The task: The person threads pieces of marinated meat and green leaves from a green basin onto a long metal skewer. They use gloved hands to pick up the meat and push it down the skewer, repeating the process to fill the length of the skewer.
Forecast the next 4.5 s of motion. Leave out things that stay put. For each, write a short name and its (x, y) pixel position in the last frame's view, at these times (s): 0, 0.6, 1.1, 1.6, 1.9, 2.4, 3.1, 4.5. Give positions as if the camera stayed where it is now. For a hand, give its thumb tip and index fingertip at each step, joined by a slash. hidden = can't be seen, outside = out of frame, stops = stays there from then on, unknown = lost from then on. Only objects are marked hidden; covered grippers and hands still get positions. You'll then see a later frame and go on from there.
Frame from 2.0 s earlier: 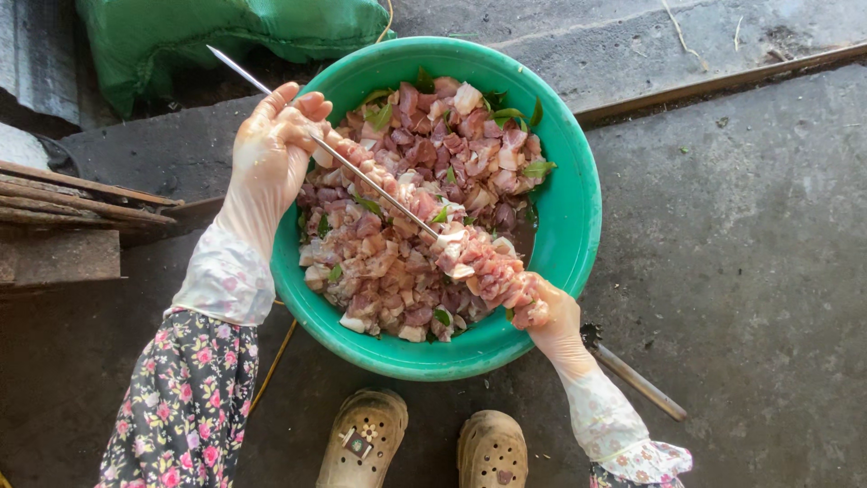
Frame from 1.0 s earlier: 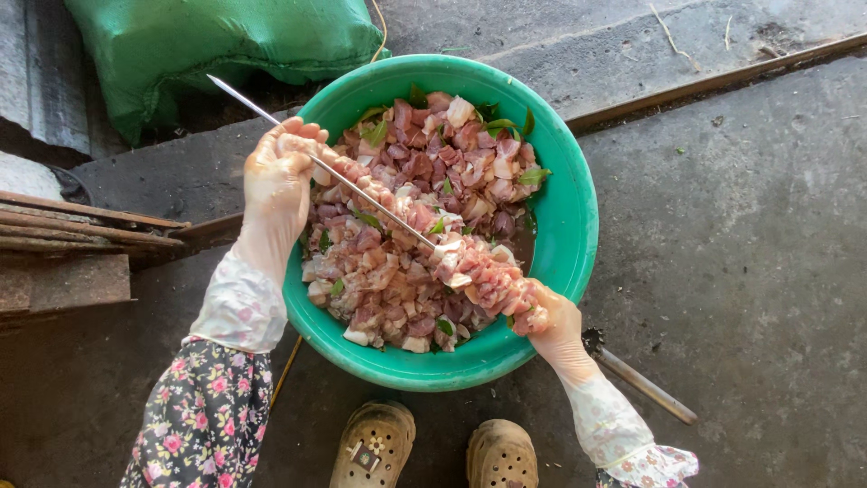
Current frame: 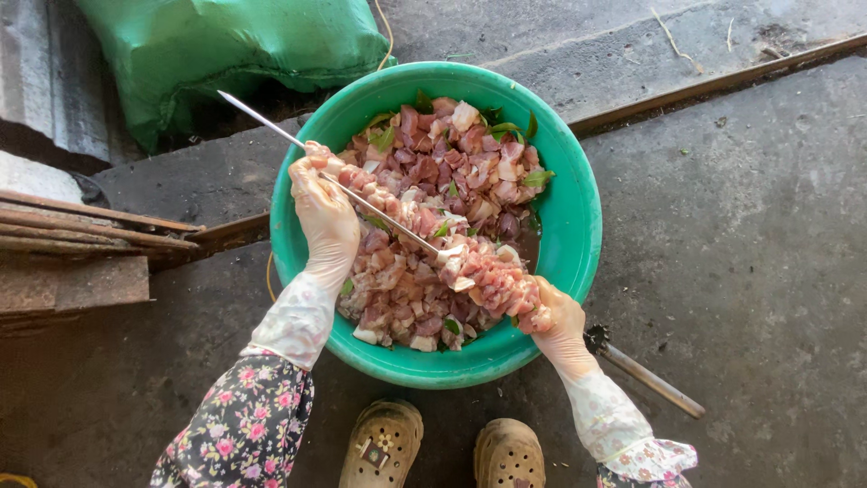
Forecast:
long metal skewer with meat: (451, 260) (441, 251) (435, 245) (440, 237) (451, 241) (456, 250) (459, 255) (466, 262)
raw meat chunk: (316, 167) (426, 259) (426, 258) (429, 248) (433, 245) (442, 258) (441, 261) (443, 265)
left hand: (325, 182)/(324, 160) (407, 244)/(408, 237) (416, 235)/(423, 230) (424, 228)/(432, 223) (416, 225)/(423, 240) (406, 265)/(409, 252) (321, 161)/(330, 150) (296, 148)/(315, 141)
right hand: (516, 308)/(522, 287) (512, 307)/(512, 302) (639, 285)/(639, 257) (548, 319)/(530, 289) (539, 321)/(534, 320) (539, 317)/(536, 303) (538, 321)/(532, 304) (541, 322)/(541, 294)

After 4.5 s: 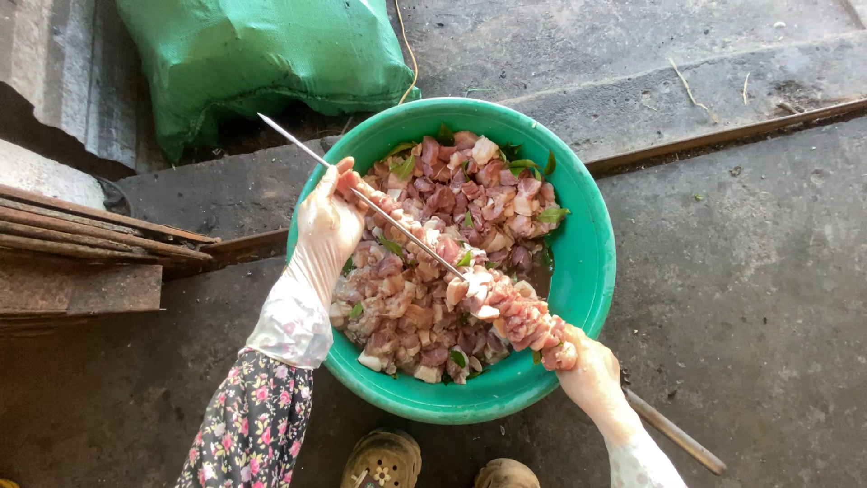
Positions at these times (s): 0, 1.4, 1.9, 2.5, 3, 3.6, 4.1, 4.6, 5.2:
long metal skewer with meat: (480, 289) (477, 279) (462, 267) (463, 270) (472, 276) (475, 276) (472, 276) (471, 276) (460, 269)
raw meat chunk: (351, 187) (473, 268) (459, 260) (460, 275) hidden hidden hidden hidden hidden
raw meat chunk: hidden hidden hidden hidden (350, 206) (351, 180) (459, 267) stops
green leaf: (390, 245) (390, 245) (390, 245) (390, 245) (390, 245) (390, 245) (388, 255) (338, 187) (412, 235)
left hand: (328, 168)/(345, 163) (474, 256)/(488, 260) (458, 249)/(468, 259) (438, 304)/(443, 290) (345, 212)/(356, 199) (353, 197)/(357, 175) (381, 246)/(382, 236) (336, 190)/(331, 181) (394, 249)/(395, 239)
right hand: (553, 355)/(553, 326) (582, 342)/(565, 272) (546, 359)/(548, 348) (554, 347)/(554, 338) stops

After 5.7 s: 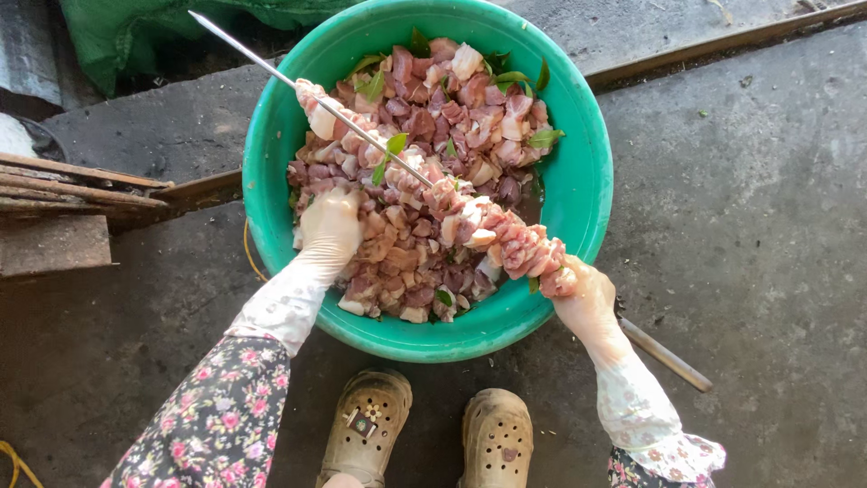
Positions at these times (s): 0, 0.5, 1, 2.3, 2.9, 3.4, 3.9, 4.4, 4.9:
green leaf: (389, 156) (391, 155) (388, 153) (413, 210) (415, 210) (414, 208) (417, 209) hidden hidden
raw meat chunk: hidden (306, 110) (325, 97) (420, 185) hidden hidden hidden hidden hidden
raw meat chunk: hidden hidden hidden (325, 158) (279, 82) (322, 105) (317, 98) (418, 184) (410, 182)
left hand: (358, 209)/(358, 199) (301, 101)/(309, 95) (320, 100)/(331, 81) (327, 148)/(330, 141) (289, 73)/(285, 63) (317, 99)/(331, 95) (310, 103)/(315, 81) (389, 222)/(401, 199) (373, 241)/(376, 236)

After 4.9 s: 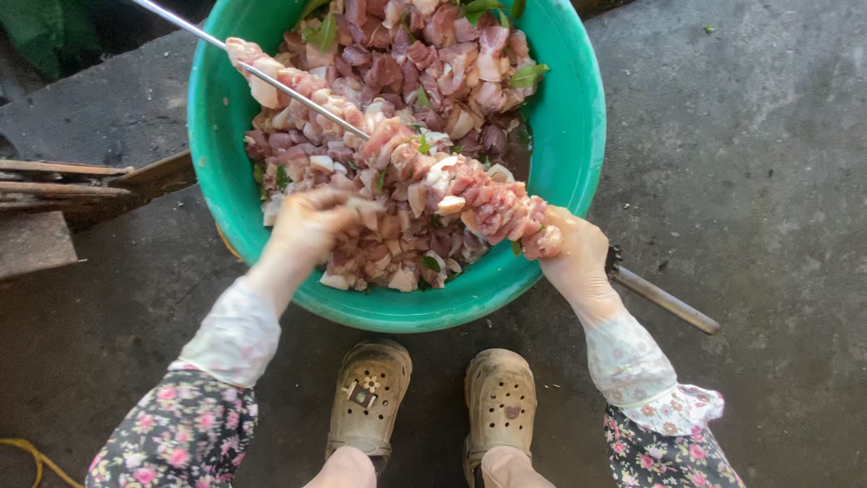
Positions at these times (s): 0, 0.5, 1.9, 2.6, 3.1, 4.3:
raw meat chunk: hidden (245, 44) (250, 65) (389, 152) (391, 151) hidden
raw meat chunk: hidden hidden hidden (238, 57) (274, 75) (388, 135)
left hand: (349, 209)/(352, 203) (240, 57)/(250, 33) (248, 64)/(246, 37) (191, 44)/(226, 64) (237, 43)/(270, 65) (504, 189)/(517, 175)
right hand: (528, 235)/(535, 223) (530, 231)/(538, 213) (520, 235)/(521, 224) (521, 238)/(526, 212) (520, 236)/(522, 208) (524, 233)/(533, 235)

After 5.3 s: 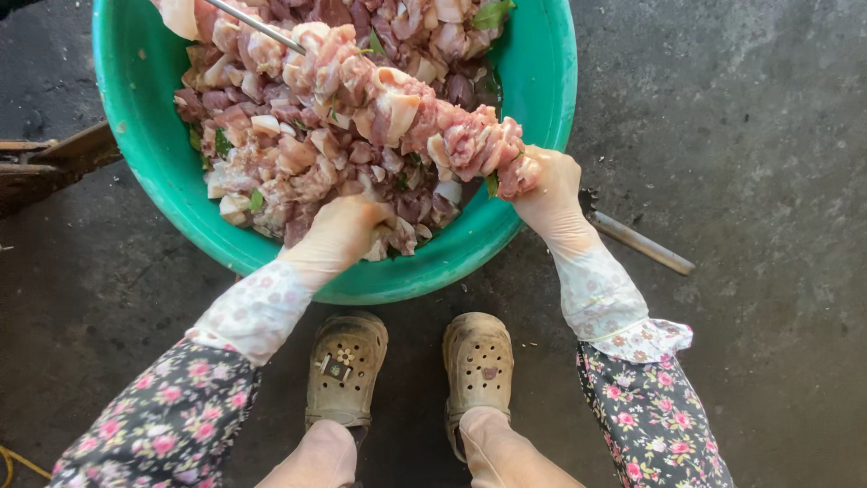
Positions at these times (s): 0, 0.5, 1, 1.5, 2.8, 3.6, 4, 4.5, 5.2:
raw meat chunk: hidden hidden (176, 23) outside (318, 61) hidden hidden hidden hidden
raw meat chunk: hidden hidden hidden hidden (318, 157) outside outside outside (324, 60)
left hand: (382, 234)/(388, 229) (396, 237)/(408, 230) (180, 19)/(170, 2) outside (311, 126)/(324, 123) outside outside outside (305, 152)/(284, 137)

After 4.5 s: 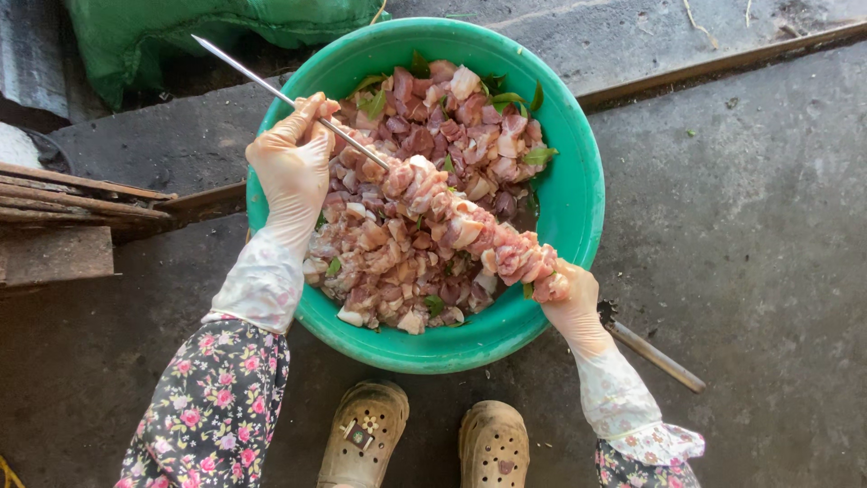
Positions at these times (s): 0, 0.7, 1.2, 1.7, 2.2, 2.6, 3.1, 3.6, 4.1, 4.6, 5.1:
raw meat chunk: (317, 114) (399, 174) hidden hidden hidden hidden hidden hidden hidden hidden hidden
raw meat chunk: hidden hidden (364, 233) (315, 132) (322, 130) (409, 166) (381, 165) hidden hidden hidden hidden
meat chunk with green leaf: hidden hidden hidden hidden hidden hidden hidden (350, 189) (288, 85) (293, 74) (320, 94)
left hand: (328, 120)/(327, 98) (371, 242)/(357, 227) (364, 218)/(356, 220) (314, 124)/(323, 120) (335, 125)/(336, 107) (400, 174)/(409, 145) (454, 292)/(453, 289) (347, 179)/(355, 173) (290, 93)/(291, 74) (297, 79)/(297, 59) (309, 99)/(322, 84)

